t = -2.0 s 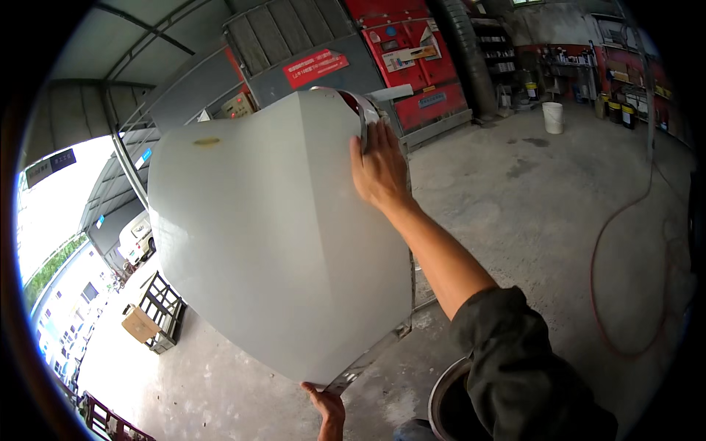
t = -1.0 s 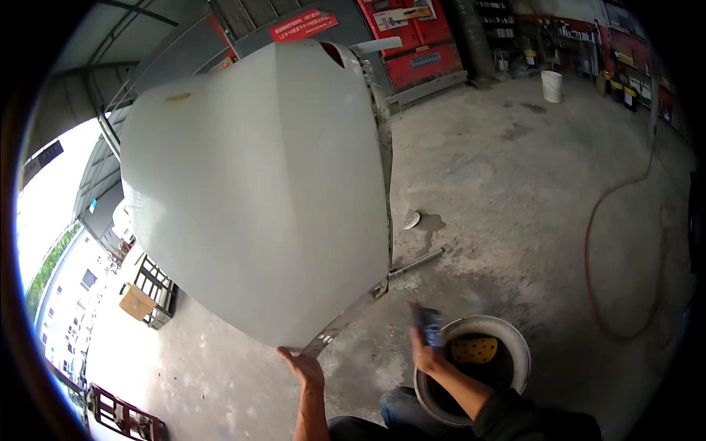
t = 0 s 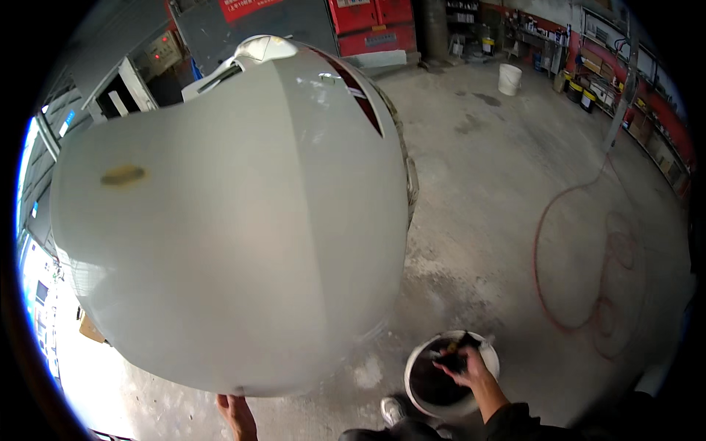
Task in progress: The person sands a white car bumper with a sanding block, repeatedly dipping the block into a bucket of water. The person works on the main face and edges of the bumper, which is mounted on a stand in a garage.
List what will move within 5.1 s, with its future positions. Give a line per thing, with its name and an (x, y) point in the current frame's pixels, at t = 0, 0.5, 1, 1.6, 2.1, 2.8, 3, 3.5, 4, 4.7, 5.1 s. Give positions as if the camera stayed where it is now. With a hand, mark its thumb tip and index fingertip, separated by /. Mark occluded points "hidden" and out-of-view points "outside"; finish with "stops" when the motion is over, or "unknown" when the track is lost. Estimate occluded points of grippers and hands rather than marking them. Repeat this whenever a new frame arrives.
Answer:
black sanding block: (456, 353) (459, 214) (184, 209) (94, 228) (110, 156) (120, 295) (80, 239) (120, 174) (482, 331) (426, 384) (429, 383)
left hand: (227, 390)/(226, 375) (151, 353)/(149, 343) (109, 285)/(134, 303) (134, 284)/(157, 308) (137, 270)/(170, 293) (133, 286)/(160, 295) (120, 294)/(146, 318) (108, 290)/(135, 326) (128, 314)/(134, 309) (73, 281)/(76, 267) (66, 314)/(75, 298)
right hand: (460, 349)/(448, 350) (458, 209)/(440, 223) (199, 240)/(174, 155) (107, 248)/(84, 206) (103, 179)/(113, 141) (138, 313)/(102, 257) (89, 265)/(74, 195) (111, 207)/(131, 139) (474, 336)/(460, 335) (429, 375)/(426, 376) (441, 374)/(433, 375)

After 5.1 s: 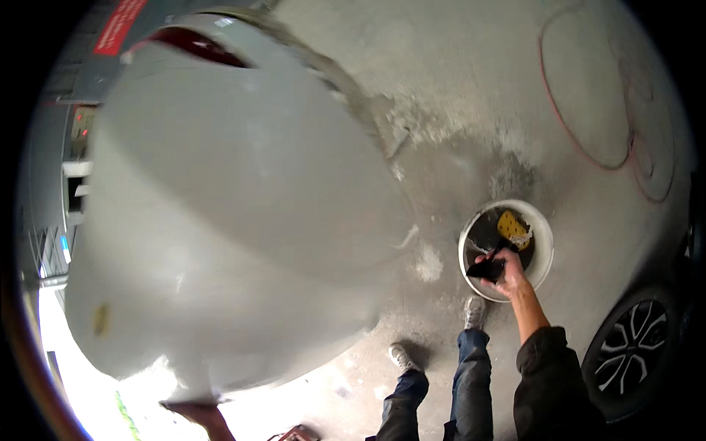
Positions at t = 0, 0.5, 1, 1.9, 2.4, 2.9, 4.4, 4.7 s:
black sanding block: (489, 267) (161, 82) (154, 372) (162, 385) (208, 368) (104, 344) (205, 388) (229, 391)
left hand: (161, 400)/(160, 378) (171, 352)/(204, 355) (156, 361)/(193, 357) (172, 352)/(209, 355) (148, 341)/(163, 304) (154, 360)/(170, 342) (121, 350)/(132, 313) (121, 352)/(129, 316)
right hand: (497, 253)/(490, 256) (116, 99)/(209, 90) (168, 379)/(127, 358) (180, 399)/(145, 370) (216, 385)/(199, 360) (117, 370)/(87, 331) (185, 397)/(186, 377) (214, 400)/(209, 383)

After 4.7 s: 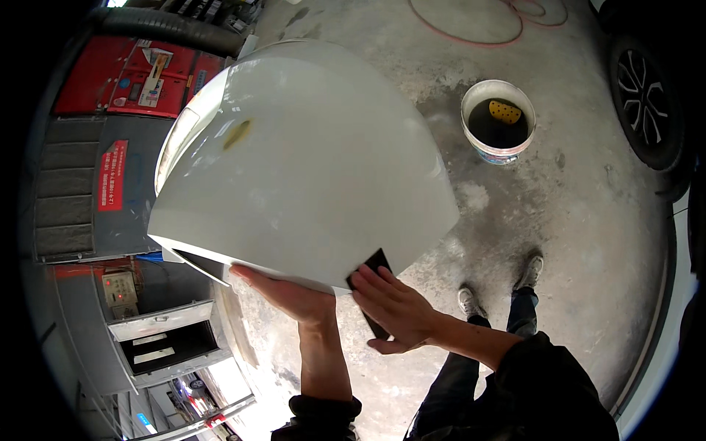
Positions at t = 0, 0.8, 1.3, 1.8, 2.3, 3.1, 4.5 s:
black sanding block: (376, 293) (389, 295) (391, 289) (358, 286) (359, 271) (207, 212) (251, 153)
left hand: (231, 278)/(246, 228) (236, 287)/(252, 232) (234, 289)/(257, 232) (242, 288)/(252, 245) (258, 292)/(262, 250) (297, 274)/(320, 245) (237, 283)/(287, 259)
right hand: (365, 341)/(350, 291) (373, 337)/(369, 288) (357, 331)/(379, 268) (341, 347)/(329, 282) (352, 335)/(331, 274) (217, 263)/(190, 210) (258, 198)/(227, 156)

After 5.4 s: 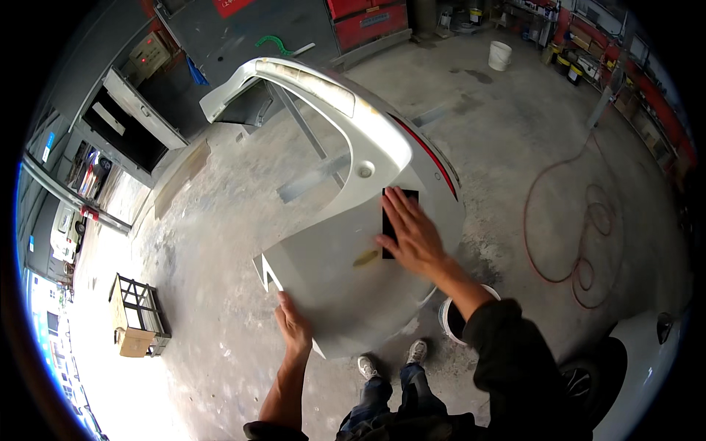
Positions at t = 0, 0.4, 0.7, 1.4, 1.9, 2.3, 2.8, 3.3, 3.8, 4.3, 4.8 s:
black sanding block: (399, 224) (402, 210) (402, 214) (410, 225) (393, 227) (391, 265) (364, 254) (392, 253) (391, 245) (397, 235) (402, 226)
left hand: (280, 292)/(307, 290) (279, 291)/(301, 287) (277, 297)/(297, 290) (268, 298)/(280, 283) (272, 297)/(284, 283) (267, 296)/(278, 280) (270, 287)/(285, 269) (298, 315)/(300, 300) (304, 338)/(304, 325) (321, 352)/(317, 330) (325, 357)/(323, 335)
right hand: (380, 229)/(394, 189) (382, 223)/(393, 184) (384, 219)/(395, 180) (386, 234)/(398, 198) (376, 234)/(389, 196) (362, 276)/(381, 240) (332, 274)/(351, 237) (375, 277)/(390, 251) (364, 274)/(385, 239) (374, 265)/(390, 225) (384, 250)/(395, 214)

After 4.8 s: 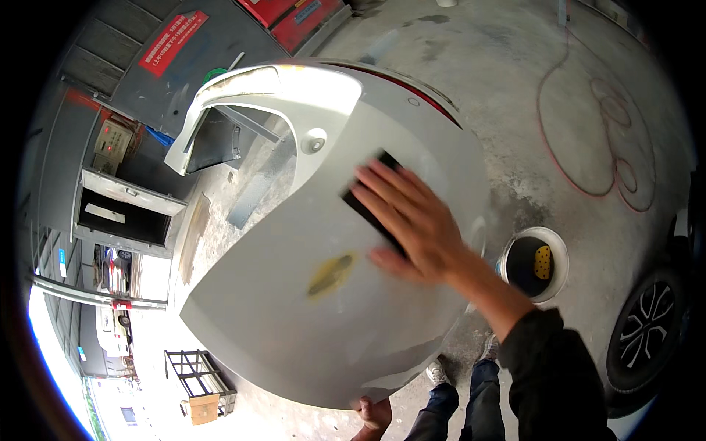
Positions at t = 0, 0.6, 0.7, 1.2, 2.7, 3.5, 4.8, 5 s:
black sanding block: (386, 201) (388, 167) (361, 135) (364, 130) (450, 282) (381, 237) (374, 356) (338, 303)
left hand: (362, 401)/(355, 371) (364, 402)/(357, 375) (362, 404)/(355, 374) (356, 402)/(352, 370) (333, 393)/(343, 358) (352, 394)/(360, 360) (352, 390)/(358, 362) (361, 391)/(360, 362)
right hand: (372, 249)/(367, 186) (369, 216)/(369, 152) (350, 182)/(349, 120) (342, 177)/(352, 118) (429, 293)/(457, 268) (343, 286)/(364, 220) (358, 371)/(349, 354) (335, 353)/(322, 324)

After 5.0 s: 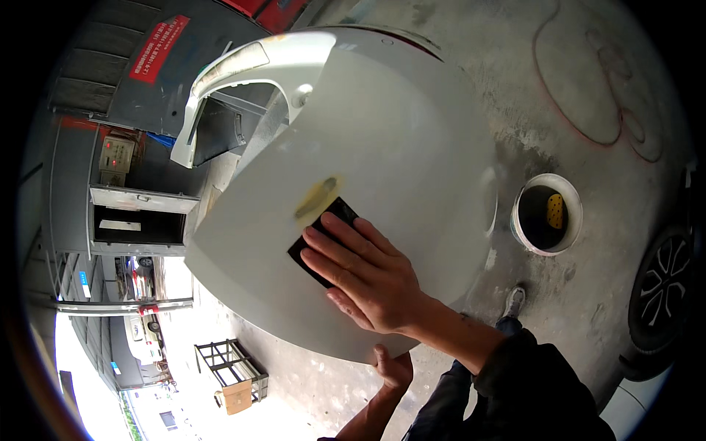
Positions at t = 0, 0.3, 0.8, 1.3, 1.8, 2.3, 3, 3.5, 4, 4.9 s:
black sanding block: (333, 246) (352, 265) (378, 163) (336, 129) (392, 146) (456, 226) (412, 159) (390, 263) (333, 255) (220, 241)
left hand: (374, 347)/(373, 318) (374, 346)/(372, 320) (372, 351)/(371, 321) (372, 350)/(372, 322) (364, 355)/(369, 323) (348, 350)/(360, 316) (362, 348)/(372, 315) (366, 346)/(372, 317) (390, 338)/(384, 320) (417, 321)/(411, 311)
right hand: (337, 300)/(318, 267) (348, 298)/(331, 262) (355, 224)/(359, 168) (336, 174)/(318, 121) (373, 191)/(368, 132) (441, 232)/(465, 200) (382, 188)/(400, 129) (370, 297)/(364, 257) (323, 307)/(310, 241) (232, 289)/(205, 243)

